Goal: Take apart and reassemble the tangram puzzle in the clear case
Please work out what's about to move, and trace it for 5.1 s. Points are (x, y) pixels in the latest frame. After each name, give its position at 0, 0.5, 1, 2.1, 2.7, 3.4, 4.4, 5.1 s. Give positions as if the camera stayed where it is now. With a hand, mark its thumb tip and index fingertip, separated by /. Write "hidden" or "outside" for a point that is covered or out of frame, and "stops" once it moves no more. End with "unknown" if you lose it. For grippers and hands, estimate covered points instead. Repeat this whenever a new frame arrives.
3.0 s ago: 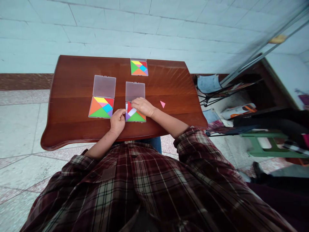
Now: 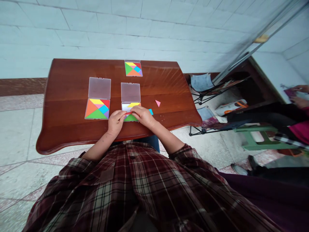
red triangle tangram piece: (128, 113) (131, 119) (134, 121) (126, 108) stops
left hand: (125, 115)/(127, 113) (128, 118)/(131, 117) (130, 119)/(133, 119) (118, 114)/(120, 110) (118, 114)/(120, 110) (118, 115)/(121, 112) stops
right hand: (132, 113)/(129, 113) (133, 120)/(133, 119) (133, 125)/(133, 123) (123, 110)/(129, 108) (122, 111)/(125, 109) (125, 112)/(123, 108) (131, 110)/(129, 110) (130, 108)/(128, 105)

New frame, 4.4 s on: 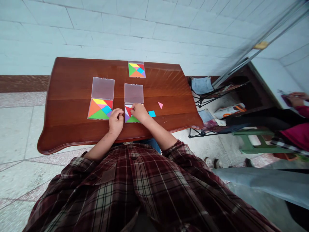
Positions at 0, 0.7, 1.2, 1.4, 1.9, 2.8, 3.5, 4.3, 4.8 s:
right hand: (133, 110)/(131, 110) (133, 108)/(131, 106) (134, 108)/(133, 108) (134, 109)/(132, 109) (130, 114)/(129, 107) (129, 114)/(125, 108) (130, 112)/(128, 110) (158, 102)/(154, 101) (148, 115)/(152, 110)

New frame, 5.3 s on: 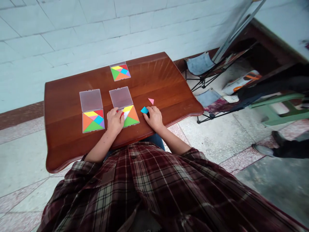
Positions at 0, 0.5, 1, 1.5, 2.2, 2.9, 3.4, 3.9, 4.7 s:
red triangle tangram piece: (122, 114) (122, 114) (121, 115) (121, 115) (121, 115) (121, 114) (122, 112) (122, 109) (125, 107)

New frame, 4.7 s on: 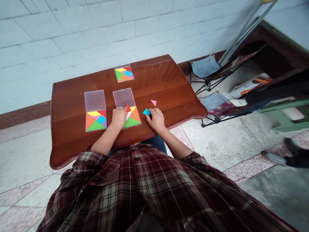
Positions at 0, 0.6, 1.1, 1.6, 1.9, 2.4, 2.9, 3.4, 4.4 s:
red triangle tangram piece: (128, 108) (119, 112) (121, 113) (122, 112) (122, 112) (121, 113) stops
blue square tangram piece: (147, 112) (147, 112) (147, 113) (146, 112) (147, 112) (147, 112) (147, 112) (147, 112) (131, 119)
left hand: (126, 113)/(126, 112) (116, 114)/(117, 112) (117, 115)/(120, 115) (124, 116)/(123, 110) (122, 115)/(122, 110) (122, 116)/(121, 112) (121, 116)/(120, 113) (115, 118)/(117, 113) (115, 121)/(120, 115)
right hand: (147, 115)/(147, 110) (147, 115)/(148, 111) (147, 115)/(148, 110) (147, 115)/(148, 110) (147, 115)/(148, 110) (147, 115)/(148, 110) (147, 115)/(148, 110) (147, 115)/(149, 110) (134, 122)/(130, 116)

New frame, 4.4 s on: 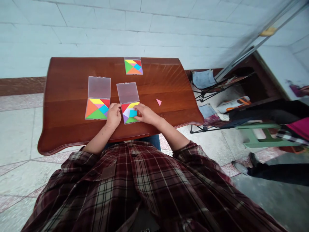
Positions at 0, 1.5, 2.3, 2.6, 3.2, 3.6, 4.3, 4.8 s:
small pink triangle tangram piece: (159, 102) (159, 102) (158, 101) (156, 103) (133, 109) stops
left hand: (117, 113)/(122, 107) (118, 111)/(122, 109) (117, 110)/(121, 109) (118, 110)/(122, 110) (119, 110)/(123, 110) (119, 110)/(123, 110) (124, 115)/(128, 116) (124, 114)/(130, 113)
right hand: (135, 117)/(133, 110) (133, 112)/(126, 108) (157, 102)/(158, 100) (156, 104)/(158, 105) (134, 107)/(135, 109) (135, 109)/(133, 107) (134, 110)/(131, 110) (134, 110)/(132, 110)

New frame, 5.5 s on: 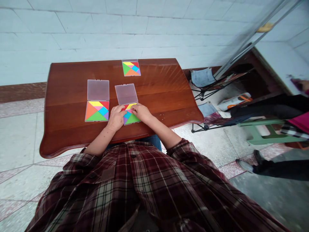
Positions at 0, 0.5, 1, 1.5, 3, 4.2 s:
left hand: (122, 115)/(127, 114) (117, 114)/(123, 107) (119, 115)/(125, 109) (120, 117)/(125, 110) stops
right hand: (134, 111)/(131, 112) (148, 112)/(145, 109) (145, 116)/(142, 112) (134, 112)/(134, 107) (139, 121)/(139, 114) (136, 124)/(136, 117)

